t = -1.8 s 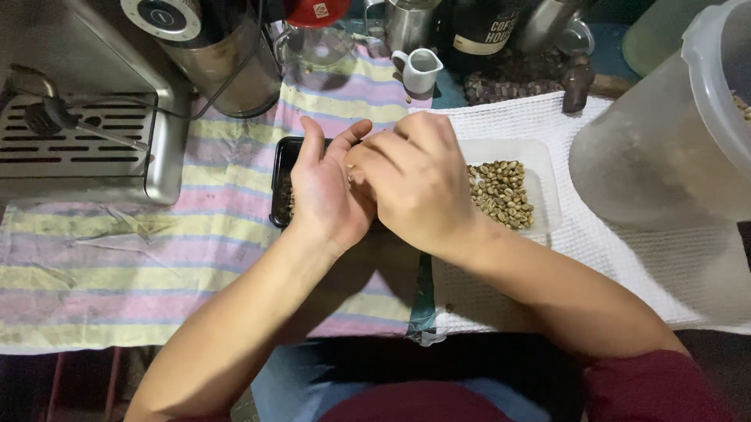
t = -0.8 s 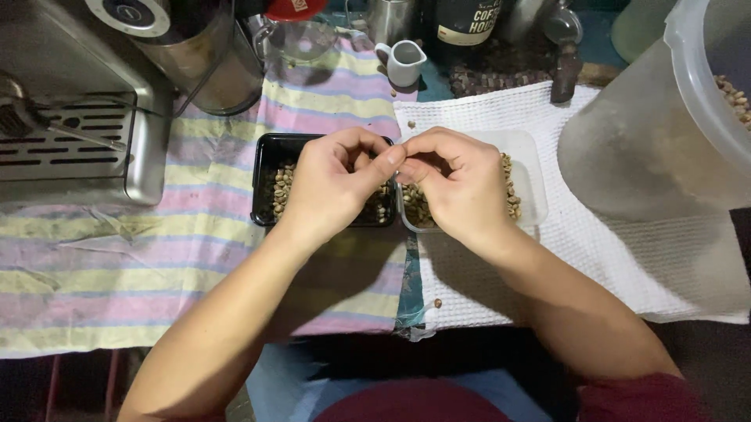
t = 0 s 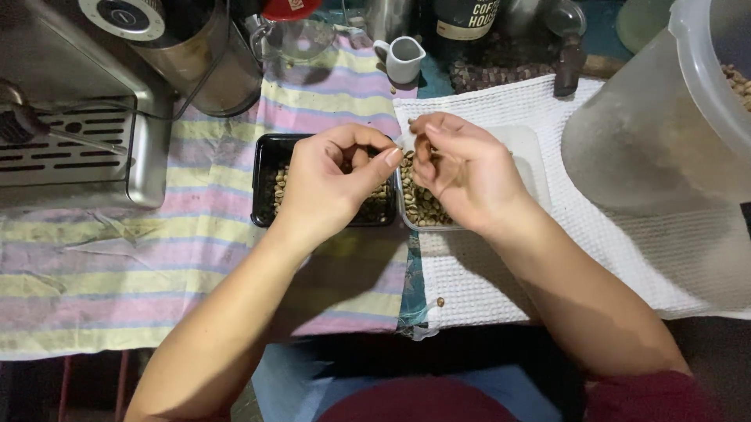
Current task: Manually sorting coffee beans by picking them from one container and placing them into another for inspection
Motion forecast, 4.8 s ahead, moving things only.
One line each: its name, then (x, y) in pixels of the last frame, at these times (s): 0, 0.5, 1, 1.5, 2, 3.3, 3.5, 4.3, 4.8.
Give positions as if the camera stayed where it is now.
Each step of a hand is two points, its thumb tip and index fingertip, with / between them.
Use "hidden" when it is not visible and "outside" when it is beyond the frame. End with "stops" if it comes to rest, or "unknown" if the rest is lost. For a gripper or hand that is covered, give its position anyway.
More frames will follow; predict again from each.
right hand: (429, 132)/(417, 127) (403, 150)/(405, 141) (406, 148)/(400, 148) (399, 149)/(395, 148) (404, 144)/(398, 146) (404, 149)/(394, 148) (405, 150)/(402, 140) (403, 147)/(401, 145) (399, 155)/(400, 143)

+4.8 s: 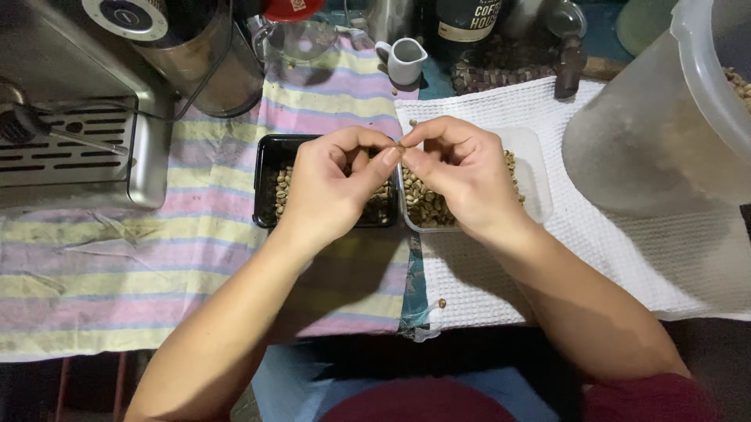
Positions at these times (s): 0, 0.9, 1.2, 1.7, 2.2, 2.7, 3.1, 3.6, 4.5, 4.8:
left hand: (393, 152)/(396, 151) (388, 159)/(390, 146) (402, 163)/(402, 156) (413, 174)/(408, 161) (402, 168)/(402, 161) (397, 160)/(399, 155) (395, 154)/(401, 154) (398, 151)/(395, 152) (400, 154)/(401, 159) (401, 161)/(399, 153)
right hand: (403, 156)/(404, 144) (421, 137)/(409, 128) (414, 143)/(411, 151) (419, 145)/(416, 150) (427, 125)/(410, 141) (408, 149)/(399, 154) (416, 153)/(401, 140) (412, 150)/(406, 145) (407, 148)/(404, 141) (408, 147)/(404, 157)

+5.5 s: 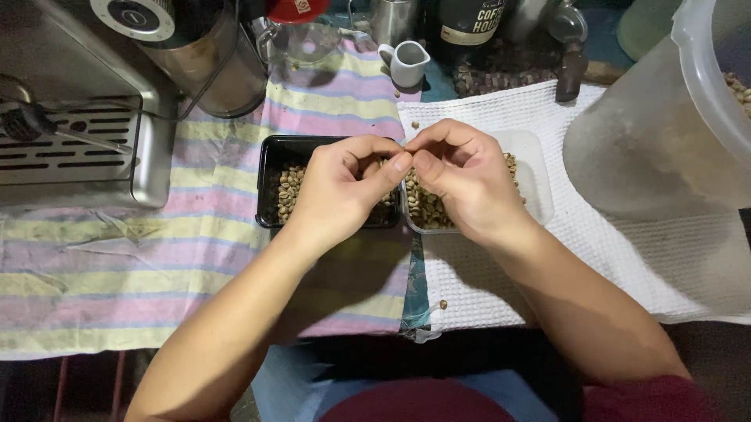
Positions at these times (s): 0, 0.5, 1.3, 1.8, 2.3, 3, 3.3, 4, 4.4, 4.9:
left hand: (405, 160)/(408, 162) (401, 161)/(403, 150) (399, 161)/(402, 142) (399, 159)/(401, 156) (397, 154)/(398, 155) (404, 162)/(409, 164) (384, 164)/(391, 148) (309, 112)/(365, 123) (295, 127)/(362, 128) (406, 151)/(405, 166)
right hand: (413, 154)/(408, 148) (412, 148)/(405, 157) (419, 150)/(407, 148) (434, 130)/(425, 110) (418, 146)/(410, 139) (412, 162)/(417, 145) (425, 162)/(415, 132) (352, 209)/(343, 165) (360, 194)/(362, 193) (405, 160)/(411, 156)

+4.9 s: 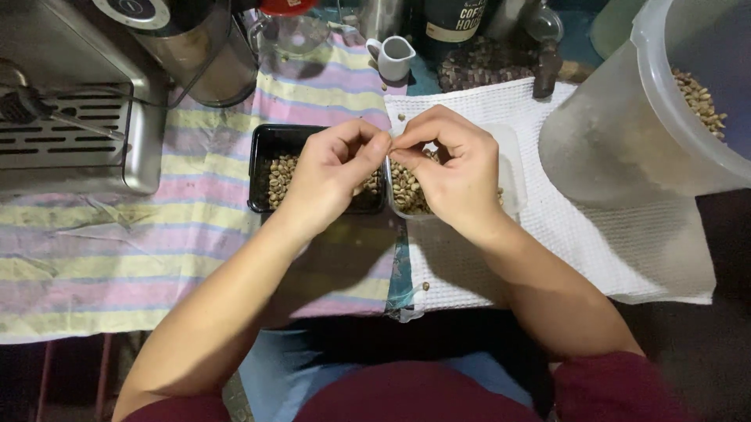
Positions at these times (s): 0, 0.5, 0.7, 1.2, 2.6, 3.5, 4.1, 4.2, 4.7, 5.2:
handful of green coffee beans: hidden hidden hidden hidden (369, 160) (358, 178) (363, 176) (356, 170) (361, 173) (360, 164)
left hand: (389, 137)/(389, 152) (391, 158)/(393, 148) (387, 140)/(386, 144) (380, 135)/(387, 147) (337, 109)/(365, 108) (311, 111)/(365, 114) (316, 111)/(380, 112) (310, 105)/(375, 106) (314, 110)/(366, 111) (360, 123)/(372, 123)
right hand: (389, 145)/(394, 141) (402, 138)/(403, 126) (396, 141)/(410, 125) (402, 139)/(406, 124) (371, 172)/(361, 140) (371, 168)/(352, 164) (367, 174)/(359, 176) (363, 161)/(358, 170) (359, 167)/(362, 172) (395, 144)/(394, 139)

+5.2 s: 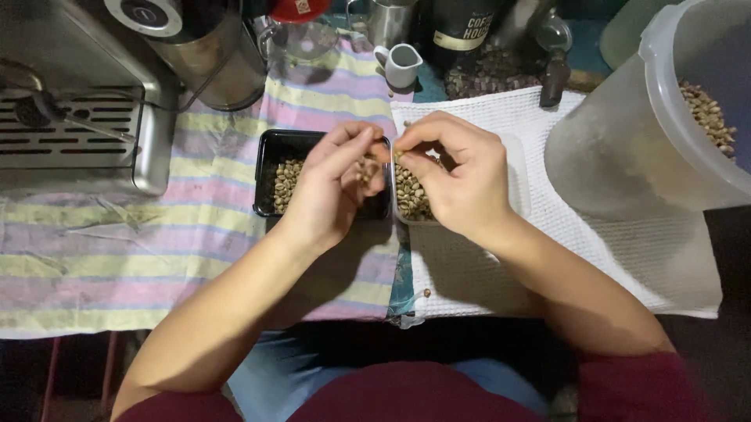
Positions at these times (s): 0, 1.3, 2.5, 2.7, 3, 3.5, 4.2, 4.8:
left hand: (366, 130)/(378, 129) (390, 155)/(390, 159) (406, 162)/(400, 162) (402, 166)/(402, 159) (400, 158)/(397, 162) stops
right hand: (399, 152)/(399, 148) (443, 139)/(433, 124) (404, 155)/(406, 159) (429, 157)/(414, 144) (426, 134)/(412, 126) (405, 152)/(402, 150) (397, 165)/(412, 156) (402, 161)/(405, 155)

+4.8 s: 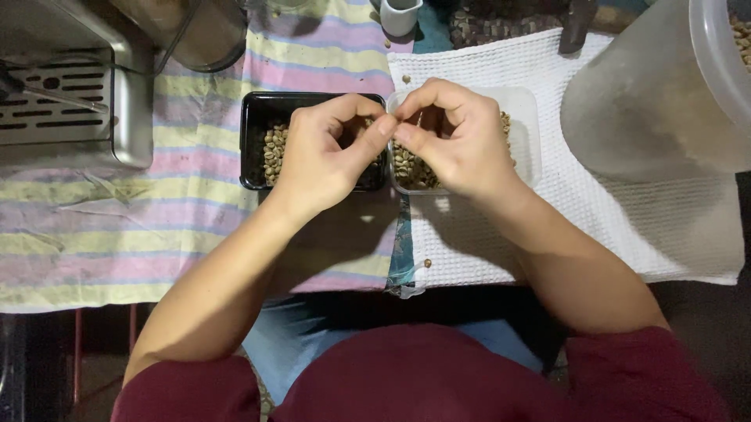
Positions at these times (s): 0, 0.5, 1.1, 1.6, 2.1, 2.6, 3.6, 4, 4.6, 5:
left hand: (394, 120)/(393, 127) (396, 124)/(383, 120) (398, 128)/(390, 122) (395, 130)/(392, 125) (391, 119)/(386, 121) (398, 128)/(402, 126) (389, 117)/(390, 120) (384, 124)/(387, 113) (392, 129)/(395, 114) (382, 116)/(386, 115)
right hand: (394, 125)/(398, 117) (402, 120)/(411, 107) (401, 118)/(411, 100) (399, 123)/(402, 99) (418, 97)/(409, 83) (406, 108)/(400, 119) (389, 124)/(390, 111) (391, 120)/(390, 118) (430, 86)/(415, 71) (409, 105)/(404, 98)

